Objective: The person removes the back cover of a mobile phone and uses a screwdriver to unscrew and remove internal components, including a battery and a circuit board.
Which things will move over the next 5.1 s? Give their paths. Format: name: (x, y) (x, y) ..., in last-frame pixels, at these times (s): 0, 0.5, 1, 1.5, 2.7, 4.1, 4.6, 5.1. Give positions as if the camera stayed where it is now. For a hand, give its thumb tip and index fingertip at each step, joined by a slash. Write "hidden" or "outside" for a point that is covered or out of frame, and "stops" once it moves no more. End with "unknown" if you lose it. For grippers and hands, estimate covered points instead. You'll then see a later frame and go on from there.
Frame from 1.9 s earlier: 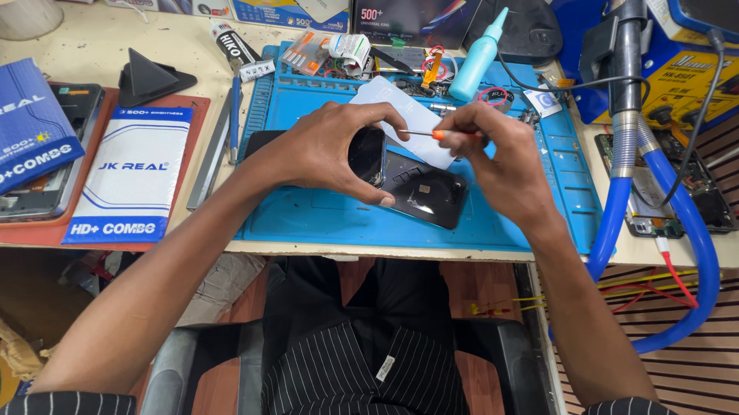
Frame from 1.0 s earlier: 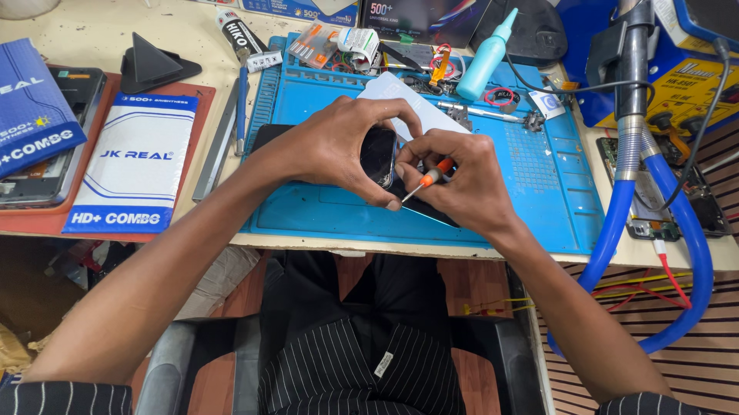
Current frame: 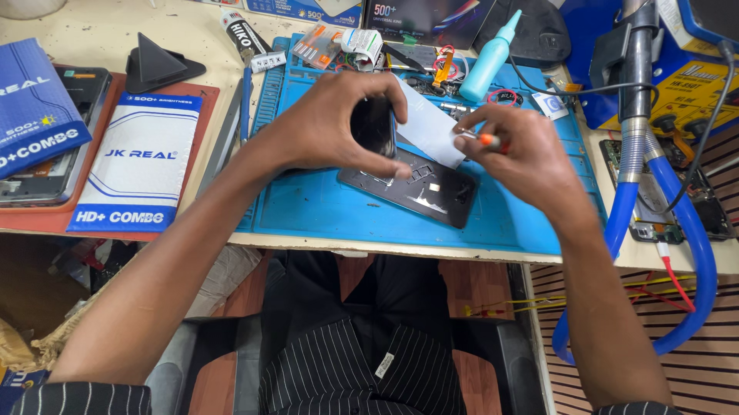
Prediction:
opened smartphone with exposed battery: (364, 127) (294, 94) (398, 119) (414, 171) (380, 150) (355, 113) (333, 102) (336, 110)
orange-handled screwdriver: (487, 139) (497, 141) (511, 144) (528, 148) stops
thin grey phone rim frame: hidden hidden (399, 121) (414, 171) (380, 150) (502, 167) (423, 177) (415, 178)
fingerprint sensor with orange flex cable: hidden hidden hidden hidden (413, 103) hidden (351, 45) (361, 54)
left hand: (404, 174)/(395, 122) outside (329, 23)/(377, 12) (381, 44)/(460, 130) (375, 66)/(431, 97) (334, 30)/(386, 65) (303, 13)/(361, 44) (329, 27)/(371, 51)
right hand: (466, 151)/(470, 138) (451, 137)/(453, 105) (432, 122)/(408, 107) (449, 124)/(427, 115) (448, 109)/(435, 97) (504, 75)/(489, 59) (384, 119)/(358, 86) (405, 167)/(400, 124)

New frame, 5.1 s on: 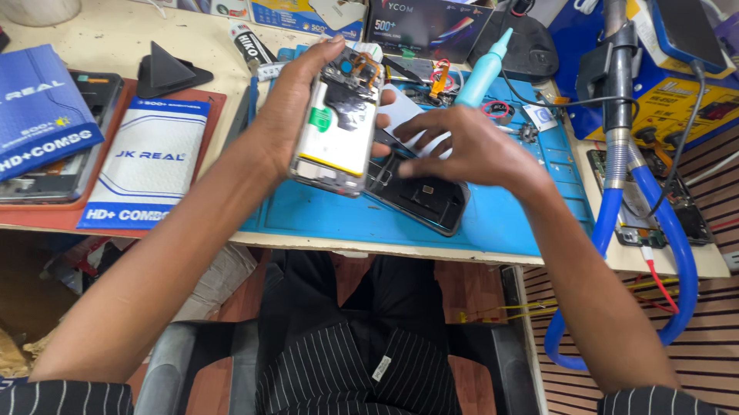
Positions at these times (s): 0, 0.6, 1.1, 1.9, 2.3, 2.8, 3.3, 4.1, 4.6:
opened smartphone with exposed battery: (339, 121) (342, 133) (374, 157) (368, 157) (369, 158) (366, 156) (359, 146) stops
orange-handled screwdriver: (526, 161) (526, 161) (526, 161) (526, 161) (526, 161) (526, 161) (485, 93) (449, 105) (449, 108)
black phone back cover: (413, 191) (411, 186) (426, 169) stops
thin grey phone rim frame: (413, 188) (409, 185) (426, 169) stops
fingerprint sensor with orange flex cable: (365, 69) (381, 92) (406, 113) (401, 108) (402, 107) (397, 104) (388, 99) stops
left hand: (335, 43)/(374, 66) (352, 51)/(384, 69) (362, 64)/(411, 96) (359, 65)/(414, 88) (387, 110)/(415, 96) (374, 75)/(409, 92) (345, 55)/(396, 84) stops
right hand: (404, 177)/(399, 136) (394, 213)/(379, 154) (433, 104)/(420, 92) (432, 113)/(425, 100) (431, 134)/(423, 121) (474, 95)/(480, 89) (469, 117)/(470, 92) (438, 117)/(435, 110) (437, 124)/(435, 113)

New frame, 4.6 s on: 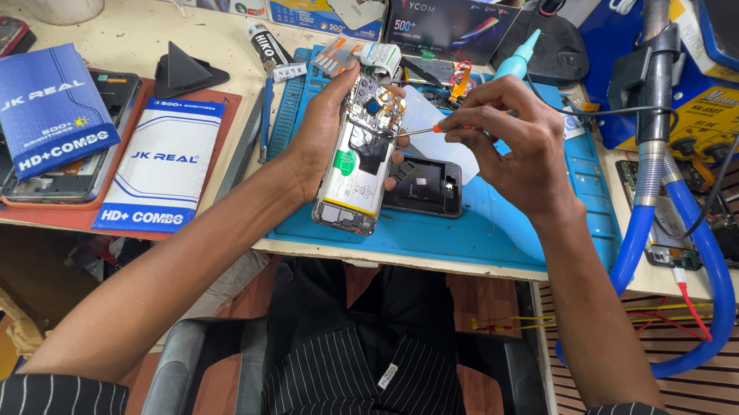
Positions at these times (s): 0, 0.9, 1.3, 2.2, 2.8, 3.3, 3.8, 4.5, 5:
opened smartphone with exposed battery: (360, 153) (360, 158) (362, 159) (362, 160) (363, 160) (362, 160) (362, 160) (360, 167) (357, 179)
orange-handled screwdriver: (448, 128) (441, 131) (443, 134) (447, 131) (456, 136) (461, 133) (471, 146) hidden hidden
fingerprint sensor with orange flex cable: (391, 104) (391, 111) (408, 147) (407, 147) (407, 146) (408, 145) (417, 149) (407, 155) (407, 162)
left hand: (351, 62)/(404, 93) (356, 72)/(400, 112) (356, 71)/(397, 102) (358, 70)/(398, 101) (358, 71)/(398, 102) (355, 70)/(394, 103) (358, 70)/(404, 105) (369, 76)/(418, 120) (387, 88)/(426, 154)
right hand: (447, 131)/(445, 120) (441, 139)/(436, 114) (460, 124)/(448, 109) (451, 151)/(443, 111) (440, 135)/(439, 105) (448, 145)/(444, 114) (466, 119)/(469, 104) (412, 167)/(412, 157) (408, 173)/(407, 161)

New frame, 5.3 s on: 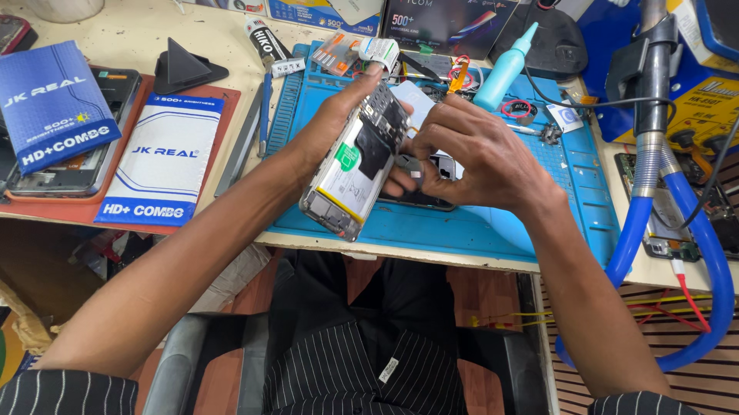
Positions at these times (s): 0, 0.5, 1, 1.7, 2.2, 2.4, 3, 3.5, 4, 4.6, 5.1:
opened smartphone with exposed battery: (356, 161) (355, 159) (355, 165) (346, 148) (349, 152) (351, 153) (359, 156) (364, 156) (371, 168) (365, 163) (360, 163)
fingerprint sensor with orange flex cable: (409, 161) (409, 133) (406, 129) (403, 123) (412, 125) (415, 123) (430, 117) (421, 129) (416, 135) (411, 141) (409, 131)
left hand: (368, 65)/(411, 114) (365, 62)/(409, 109) (374, 70)/(418, 122) (361, 56)/(400, 99) (364, 58)/(405, 102) (366, 60)/(409, 106) (374, 60)/(422, 114) (376, 62)/(427, 118) (380, 71)/(427, 143) (368, 66)/(424, 126) (369, 67)/(423, 123)
right hand: (428, 168)/(428, 157) (418, 160)/(415, 149) (409, 169)/(407, 157) (422, 174)/(420, 160) (426, 184)/(419, 166) (435, 169)/(444, 159) (451, 113)/(444, 106) (422, 147)/(424, 132) (413, 143)/(420, 132) (420, 140)/(418, 129) (410, 148)/(410, 134)

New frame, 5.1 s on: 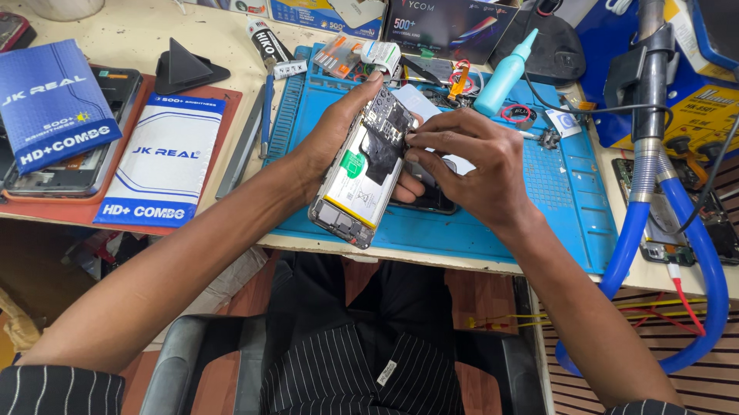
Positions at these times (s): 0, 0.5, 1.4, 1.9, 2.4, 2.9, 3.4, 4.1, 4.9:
orange-handled screwdriver: (472, 156) (472, 156) (472, 156) (472, 156) (472, 156) (472, 156) (472, 156) (457, 111) (463, 124)
fingerprint sensor with orange flex cable: (411, 136) hidden hidden hidden (416, 138) (446, 127) (423, 189) stops
left hand: (373, 73)/(425, 128) (356, 63)/(411, 112) (374, 73)/(429, 119) (374, 77)/(422, 115) (367, 73)/(426, 112) (356, 60)/(418, 91) (361, 66)/(410, 94) (358, 68)/(406, 104) (360, 63)/(404, 110)
right hand: (413, 153)/(413, 139) (431, 138)/(430, 131) (416, 151)/(415, 137) (409, 154)/(416, 144) (424, 148)/(436, 123) (445, 130)/(453, 110) (469, 123)/(468, 116) (461, 117)/(457, 104) (447, 125)/(449, 111)

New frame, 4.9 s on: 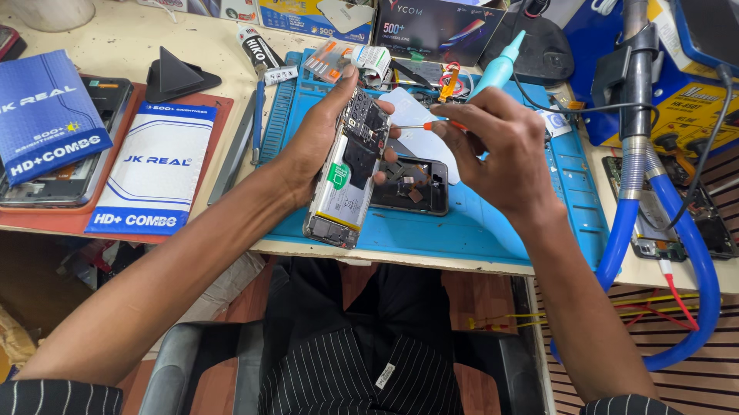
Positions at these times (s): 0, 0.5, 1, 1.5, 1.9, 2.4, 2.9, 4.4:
opened smartphone with exposed battery: (348, 169) (346, 170) (342, 168) (342, 169) (343, 170) (341, 171) (341, 172) (332, 180)
orange-handled screwdriver: (441, 126) (449, 129) (452, 124) (446, 128) (446, 135) (444, 135) (442, 137) (469, 119)
left hand: (346, 67)/(392, 112) (353, 69)/(391, 118) (350, 67)/(390, 112) (352, 69)/(391, 115) (352, 71)/(392, 118) (353, 71)/(392, 118) (353, 71)/(390, 119) (374, 91)/(412, 140)
right hand: (435, 126)/(436, 113) (449, 122)/(436, 90) (442, 136)/(434, 106) (436, 145)/(434, 111) (446, 124)/(435, 106) (452, 125)/(437, 116) (444, 129)/(434, 123) (459, 123)/(461, 104)

